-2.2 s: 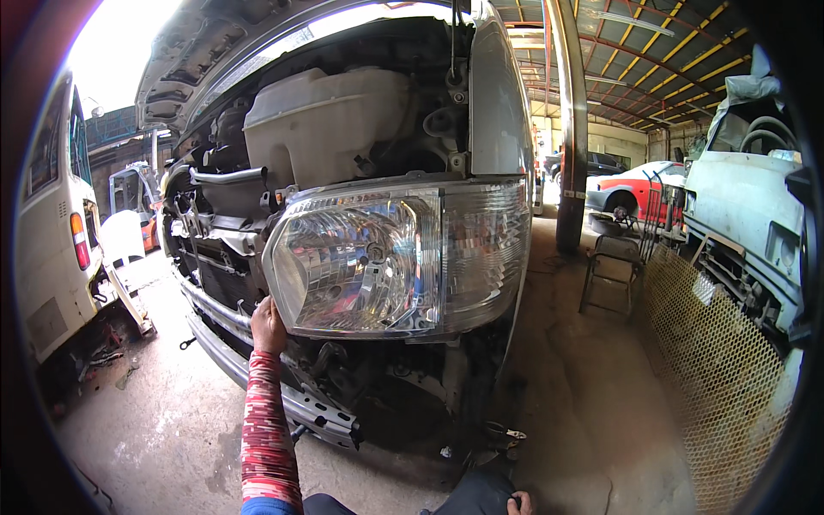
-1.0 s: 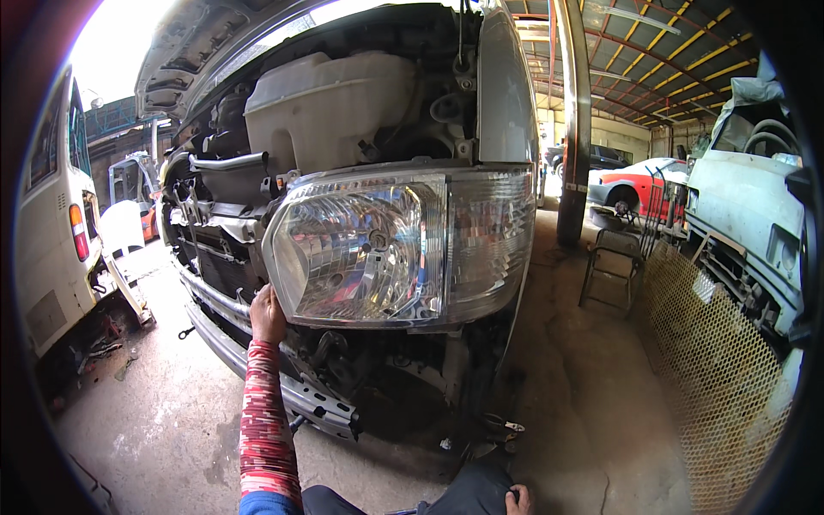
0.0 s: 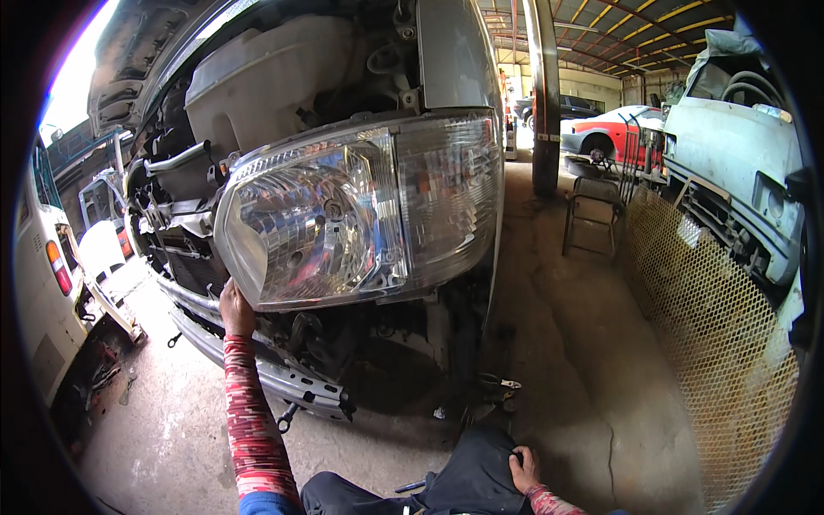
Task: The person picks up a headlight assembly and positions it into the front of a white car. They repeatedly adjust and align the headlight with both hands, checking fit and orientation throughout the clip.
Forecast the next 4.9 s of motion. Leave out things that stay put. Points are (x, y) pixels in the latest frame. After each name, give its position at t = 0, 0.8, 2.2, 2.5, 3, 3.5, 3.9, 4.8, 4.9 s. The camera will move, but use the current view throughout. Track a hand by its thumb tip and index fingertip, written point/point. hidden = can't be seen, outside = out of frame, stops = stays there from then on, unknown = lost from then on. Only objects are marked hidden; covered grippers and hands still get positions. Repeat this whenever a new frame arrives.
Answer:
clear headlight assembly: (359, 214) (356, 211) (343, 205) stops
left hand: (239, 277)/(247, 275) (237, 280)/(242, 280) (235, 290)/(234, 279) (232, 291)/(232, 279) stops

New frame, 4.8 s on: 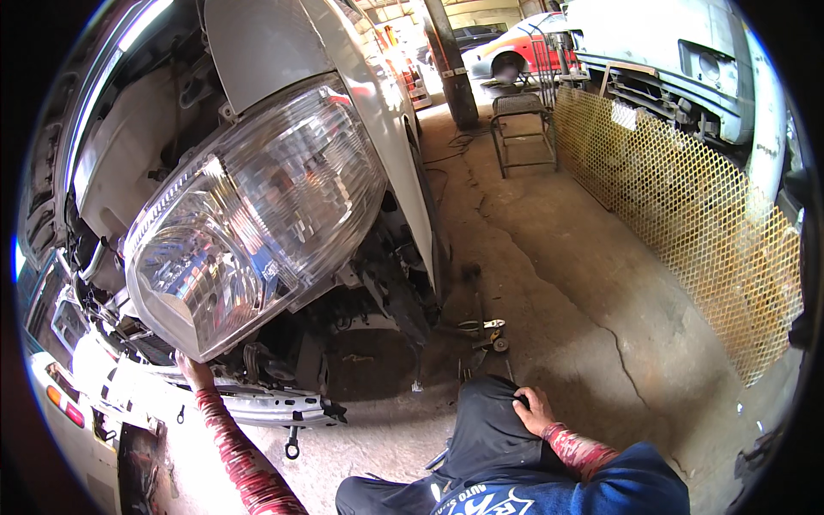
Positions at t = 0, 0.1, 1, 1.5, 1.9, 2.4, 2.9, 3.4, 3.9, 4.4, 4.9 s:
left hand: (192, 350)/(187, 339) (192, 350)/(187, 339) (194, 350)/(190, 339) (194, 350)/(190, 341) (193, 351)/(190, 341) (194, 351)/(189, 342) (193, 351)/(189, 342) (190, 353)/(186, 343) (196, 349)/(192, 339) (191, 337)/(194, 332) (188, 329)/(196, 323)

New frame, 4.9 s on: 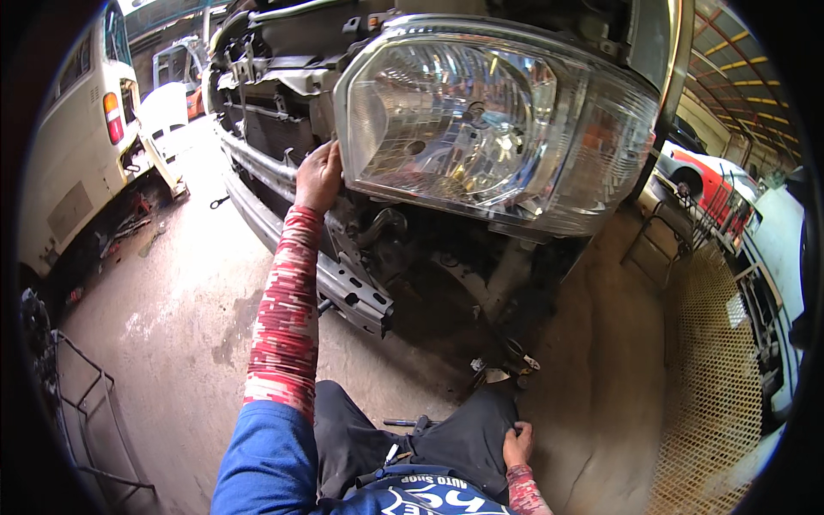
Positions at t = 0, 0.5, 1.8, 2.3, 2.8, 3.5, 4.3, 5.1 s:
clear headlight assembly: (492, 126) (490, 125) (563, 174) (513, 166) (484, 159) (486, 139) (428, 107) (474, 128)
left hand: (336, 144)/(342, 147) (339, 146)/(342, 152) (340, 139)/(342, 126) (332, 142)/(337, 141) (326, 160)/(328, 149) (295, 156)/(302, 153) (295, 163)/(295, 159) (324, 155)/(327, 151)
right hand: (509, 426)/(517, 420) (523, 185)/(534, 136) unknown

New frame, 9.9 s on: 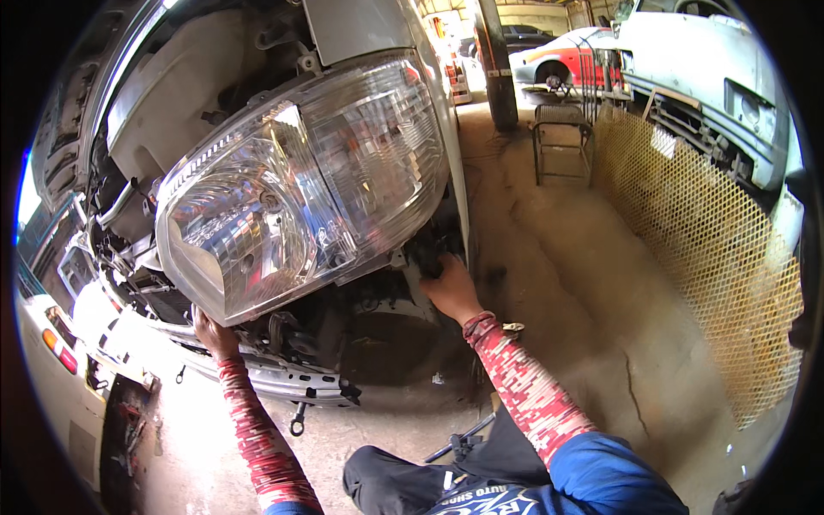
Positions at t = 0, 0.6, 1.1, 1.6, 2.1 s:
clear headlight assembly: (299, 191) (287, 247) (322, 319) (357, 253) (380, 187)
left hand: (204, 305)/(208, 299) (203, 333)/(198, 318) (194, 366)/(220, 382) (259, 286)/(326, 315) (257, 268)/(319, 272)
right hand: (426, 277)/(436, 260) (422, 296)/(433, 272) (556, 414)/(569, 381) (546, 342)/(551, 329) (365, 119)/(382, 157)

